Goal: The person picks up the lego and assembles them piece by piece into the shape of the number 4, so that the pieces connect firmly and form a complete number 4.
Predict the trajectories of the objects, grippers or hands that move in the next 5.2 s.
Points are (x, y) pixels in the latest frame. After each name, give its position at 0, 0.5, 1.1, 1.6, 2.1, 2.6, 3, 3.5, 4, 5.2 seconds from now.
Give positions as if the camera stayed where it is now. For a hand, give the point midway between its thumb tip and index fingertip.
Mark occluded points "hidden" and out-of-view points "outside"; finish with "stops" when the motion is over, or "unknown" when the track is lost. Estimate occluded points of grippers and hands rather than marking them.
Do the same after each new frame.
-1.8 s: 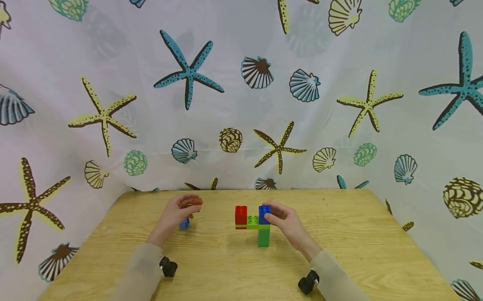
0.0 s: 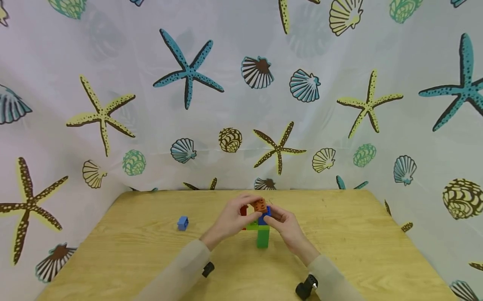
left hand: (248, 200) (251, 201) (252, 202) (252, 201) (252, 202) (251, 203) (245, 199) (224, 193) (206, 195) (179, 209)

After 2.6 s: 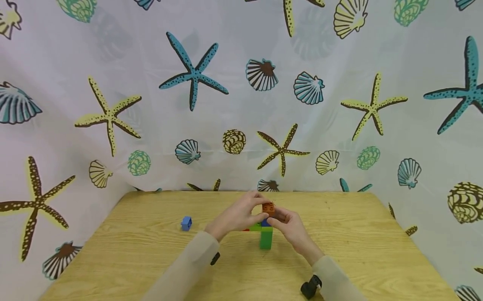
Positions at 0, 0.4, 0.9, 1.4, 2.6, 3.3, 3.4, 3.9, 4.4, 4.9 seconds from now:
light blue lego brick: (186, 223) (186, 223) (186, 223) hidden (187, 223) (187, 221) (187, 220) (194, 210) (202, 205) (217, 206)
left hand: (255, 204) (249, 200) (227, 194) (210, 195) (182, 210) (184, 214) (185, 213) (190, 204) (198, 198) (210, 199)

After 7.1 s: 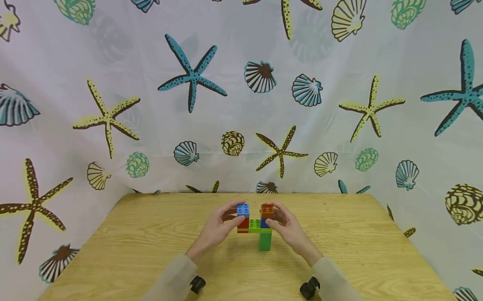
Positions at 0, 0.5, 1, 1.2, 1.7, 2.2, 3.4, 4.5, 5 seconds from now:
orange-brown lego brick: (267, 211) (267, 210) (267, 210) (267, 210) (267, 211) (267, 210) (268, 210) (267, 209) (262, 200)

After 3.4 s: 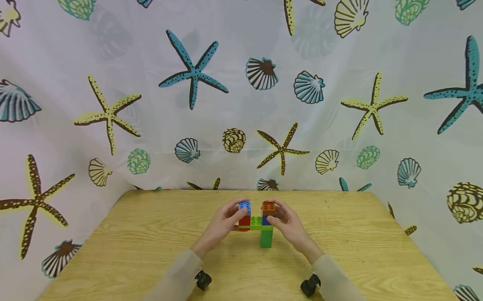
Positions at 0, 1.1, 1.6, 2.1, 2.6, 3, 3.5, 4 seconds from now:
orange-brown lego brick: (269, 207) (268, 206) (263, 198) (260, 194) (263, 198) (262, 204) (263, 208) (263, 210)
light blue lego brick: (244, 207) (245, 206) (240, 200) (237, 195) (242, 198) (242, 204) (244, 208) (244, 210)
left hand: (235, 198) (236, 199) (230, 195) (228, 191) (229, 195) (228, 203) (229, 205) (230, 207)
right hand: (253, 202) (252, 200) (251, 195) (250, 199) (252, 204) (251, 208) (251, 211) (252, 212)

